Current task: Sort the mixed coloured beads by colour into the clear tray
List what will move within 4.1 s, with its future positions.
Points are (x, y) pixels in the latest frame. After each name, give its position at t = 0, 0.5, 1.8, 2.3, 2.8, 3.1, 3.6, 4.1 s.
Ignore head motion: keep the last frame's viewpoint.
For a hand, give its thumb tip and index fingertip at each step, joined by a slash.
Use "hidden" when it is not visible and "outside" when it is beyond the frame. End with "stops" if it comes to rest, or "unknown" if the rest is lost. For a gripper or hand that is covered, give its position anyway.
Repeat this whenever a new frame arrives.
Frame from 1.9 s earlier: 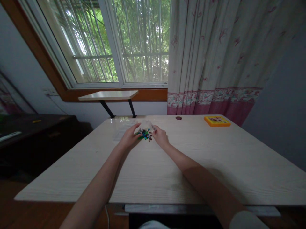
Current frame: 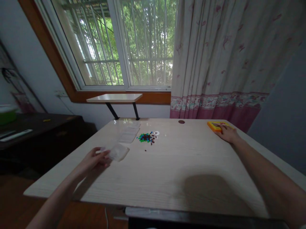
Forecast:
yellow-orange hinged case: (219, 127) (202, 135) (178, 142) (157, 129) (145, 128) (146, 128) (148, 125) (152, 124)
left hand: (111, 150)/(106, 150) (121, 156)/(120, 148) (174, 147)/(165, 137) (160, 135)/(150, 121) (151, 140)/(140, 118) (152, 141)/(140, 118) (144, 136)/(143, 121) (142, 135)/(144, 124)
right hand: (216, 131)/(219, 124) (204, 142)/(199, 133) (182, 150)/(176, 143) (162, 137)/(160, 129) (151, 140)/(149, 131) (153, 138)/(151, 130) (160, 134)/(159, 127) (166, 131)/(165, 126)

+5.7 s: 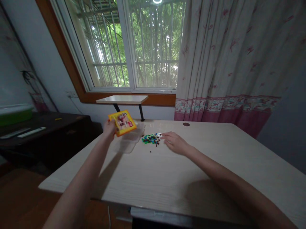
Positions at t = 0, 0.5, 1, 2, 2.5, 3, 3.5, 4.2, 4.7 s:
yellow-orange hinged case: (123, 123) (108, 139) (112, 139) stops
left hand: (119, 118)/(118, 118) (108, 130)/(105, 135) unknown
right hand: (166, 142)/(160, 139) (179, 144)/(175, 144) (177, 144)/(172, 141) (159, 138)/(153, 131) (161, 135)/(161, 126) (191, 136)/(188, 130) (195, 138)/(191, 133) (189, 147)/(190, 139) (188, 147)/(190, 139)

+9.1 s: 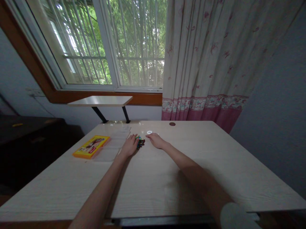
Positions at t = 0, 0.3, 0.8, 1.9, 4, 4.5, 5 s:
yellow-orange hinged case: (92, 146) (92, 146) (92, 146) (92, 146) (92, 146) (120, 138) (147, 130)
pile of mixed coloured beads: (140, 142) (142, 142) (148, 146) (169, 159) (165, 160) stops
left hand: (138, 139)/(138, 136) (139, 140)/(141, 138) (146, 145)/(148, 141) (170, 157)/(170, 153) (93, 149)/(83, 150) unknown
right hand: (151, 139)/(145, 138) (147, 139)/(142, 139) (152, 144)/(148, 143) (176, 159)/(170, 155) (176, 158)/(172, 154) (176, 157)/(172, 154) (161, 138)/(161, 133)

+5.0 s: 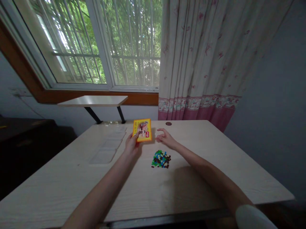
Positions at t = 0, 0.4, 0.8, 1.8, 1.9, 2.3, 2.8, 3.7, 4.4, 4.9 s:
small clear plastic box: (102, 157) (102, 157) (102, 157) (102, 157) (102, 157) (102, 157) (102, 157) (102, 157) (104, 148) (113, 141)
yellow-orange hinged case: (142, 130) (150, 134) (147, 134) (147, 140) (146, 141) (146, 141) (147, 137) (144, 140) stops
left hand: (140, 133)/(138, 131) (147, 137)/(142, 134) (143, 137)/(139, 137) (141, 149)/(140, 140) stops
right hand: (157, 138)/(157, 132) (160, 135)/(159, 132) (157, 140)/(160, 128) (154, 150)/(157, 133) (154, 151)/(156, 133) (154, 143)/(156, 135) (155, 129)/(156, 130) (153, 132)/(155, 133) (162, 134)/(163, 133) (170, 136)/(169, 134)

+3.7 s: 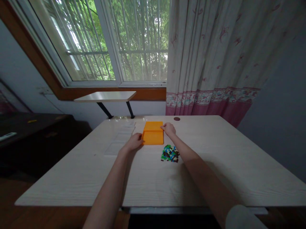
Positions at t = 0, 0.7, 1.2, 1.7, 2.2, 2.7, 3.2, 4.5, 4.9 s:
small clear plastic box: (114, 149) (116, 140) (124, 134) (176, 139) (174, 135) (172, 141) (171, 142) (171, 138) (167, 138)
left hand: (143, 140)/(145, 139) (133, 135)/(125, 129) (131, 138)/(118, 130) (174, 137)/(170, 129) (172, 141)/(169, 132) (172, 143)/(167, 133) (173, 145)/(168, 134) (172, 145)/(167, 132) (163, 136)/(160, 129)
right hand: (161, 127)/(164, 127) (171, 128)/(171, 128) (179, 131)/(177, 129) (173, 147)/(179, 128) (178, 140)/(181, 130) (175, 148)/(173, 136) (175, 148)/(172, 139) (180, 141)/(175, 134) (182, 134)/(179, 130)

